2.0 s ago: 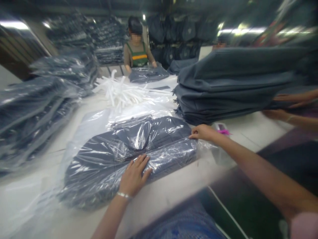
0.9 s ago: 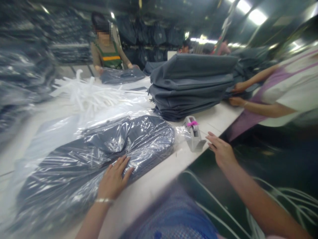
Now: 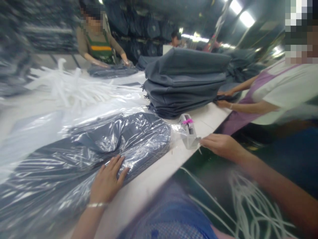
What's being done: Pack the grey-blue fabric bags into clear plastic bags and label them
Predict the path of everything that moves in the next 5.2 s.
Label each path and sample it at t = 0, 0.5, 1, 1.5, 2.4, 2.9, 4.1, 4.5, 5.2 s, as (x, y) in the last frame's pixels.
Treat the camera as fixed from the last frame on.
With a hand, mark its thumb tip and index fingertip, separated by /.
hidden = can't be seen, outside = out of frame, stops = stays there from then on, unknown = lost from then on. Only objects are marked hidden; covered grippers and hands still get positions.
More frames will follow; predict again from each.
grey-blue fabric bag in clear plastic: (97, 165) (101, 164) (103, 165) (101, 163) (121, 152) (123, 150) (105, 160) (108, 159) (106, 160)
piece of clear tape: (200, 146) (160, 133) (152, 131) hidden hidden hidden hidden hidden hidden
piece of clear tape: hidden hidden hidden hidden hidden hidden (200, 143) (199, 153) (77, 184)
left hand: (127, 169)/(124, 157) (129, 170)/(126, 158) (130, 171)/(126, 158) (130, 169)/(126, 158) (46, 219)/(41, 218) (52, 201)/(49, 208) (53, 199)/(49, 206) (51, 200)/(49, 207) (54, 201)/(53, 209)
right hand: (205, 145)/(201, 146) (160, 137)/(164, 134) (154, 134)/(157, 130) (150, 121)/(152, 121) (137, 158)/(131, 145) (137, 154)/(132, 142) (202, 148)/(198, 147) (200, 156)/(199, 155) (81, 189)/(86, 186)

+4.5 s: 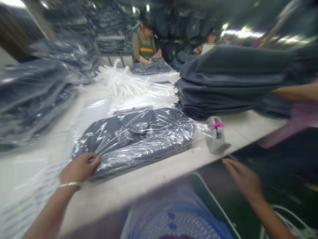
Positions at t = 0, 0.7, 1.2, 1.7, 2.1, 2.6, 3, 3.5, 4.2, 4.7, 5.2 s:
grey-blue fabric bag in clear plastic: (137, 141) (142, 139) (142, 139) (146, 137) (149, 136) (144, 129) (140, 110) (113, 118) (148, 134) (138, 135) (138, 135)
white sheet of barcode labels: (27, 202) (27, 202) (27, 202) (27, 202) (27, 202) (27, 202) (27, 202) (27, 202) (27, 202) (18, 234) (27, 231)
white sheet of barcode labels: (52, 179) (52, 179) (52, 179) (52, 179) (52, 179) (52, 179) (52, 179) (52, 179) (52, 179) (40, 211) (57, 203)
piece of clear tape: (225, 159) (118, 150) (110, 148) hidden hidden hidden hidden hidden hidden hidden hidden
left hand: (101, 156)/(98, 161) (102, 158)/(100, 162) (103, 158)/(102, 163) (99, 156)/(98, 162) (100, 149)/(100, 145) (130, 146)/(136, 132) (124, 118)/(122, 112) (66, 111)/(71, 114) (151, 167)/(155, 166) (4, 219)/(7, 208) (14, 204)/(5, 198)
right hand: (226, 163)/(224, 161) (121, 153)/(123, 153) (111, 155)/(116, 146) (139, 161)/(144, 170) (166, 159)/(165, 158) (162, 151)/(161, 142) (148, 117)/(150, 106) (151, 101)/(148, 99) (146, 112)/(144, 110) (42, 196)/(41, 194) (41, 181)/(45, 183)

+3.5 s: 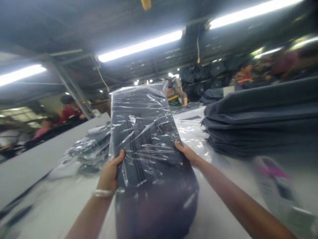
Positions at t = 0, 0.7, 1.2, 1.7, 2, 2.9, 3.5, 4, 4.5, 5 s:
grey-blue fabric bag in clear plastic: (149, 156) (178, 172) (168, 172) stops
white sheet of barcode labels: (86, 231) (86, 231) outside outside outside (94, 232) (94, 238) (104, 225) (104, 223) (104, 220)
white sheet of barcode labels: (104, 212) (104, 212) (98, 225) (105, 225) (104, 227) (105, 209) (106, 208) hidden hidden hidden
left hand: (127, 153)/(129, 153) (178, 214)/(183, 215) (83, 223)/(85, 215) (89, 212)/(87, 206) (89, 210)/(88, 202) outside/(84, 227) outside outside/(79, 234) outside outside
right hand: (175, 143)/(174, 140) (175, 149)/(173, 147) (102, 212)/(102, 210) (103, 199)/(104, 202) (105, 200)/(105, 202) (108, 209)/(111, 202) outside outside outside outside

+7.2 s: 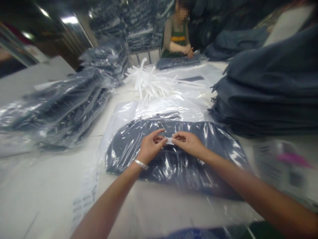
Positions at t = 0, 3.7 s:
left hand: (167, 140)/(164, 131) (17, 126)/(14, 122)
right hand: (173, 141)/(173, 140) (127, 145)/(124, 143)

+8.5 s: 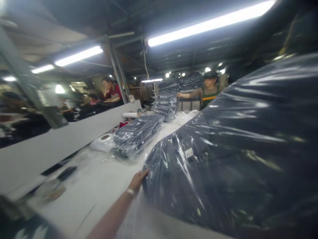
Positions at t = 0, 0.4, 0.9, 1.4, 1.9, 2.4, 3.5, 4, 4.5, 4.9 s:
grey-blue fabric bag in clear plastic: (229, 156) (149, 109) (144, 118) (137, 129) stops
grey-blue fabric bag in clear plastic: hidden hidden hidden outside outside hidden (265, 233) (226, 214) (201, 197) (201, 197)

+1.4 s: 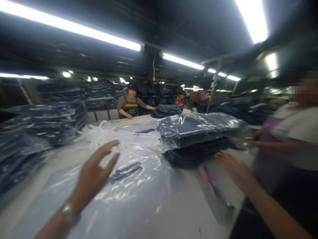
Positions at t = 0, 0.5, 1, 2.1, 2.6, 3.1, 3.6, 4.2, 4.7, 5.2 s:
grey-blue fabric bag in clear plastic: (201, 129) (203, 126) (205, 124) (157, 212) (140, 220) (117, 227) stops
left hand: (136, 151)/(134, 140) (190, 139)/(198, 128) (183, 125)/(189, 119) outside outside unknown
right hand: (224, 153)/(221, 154) (214, 135)/(213, 134) (202, 131)/(204, 128) (139, 161)/(141, 156) (118, 190)/(115, 183) unknown

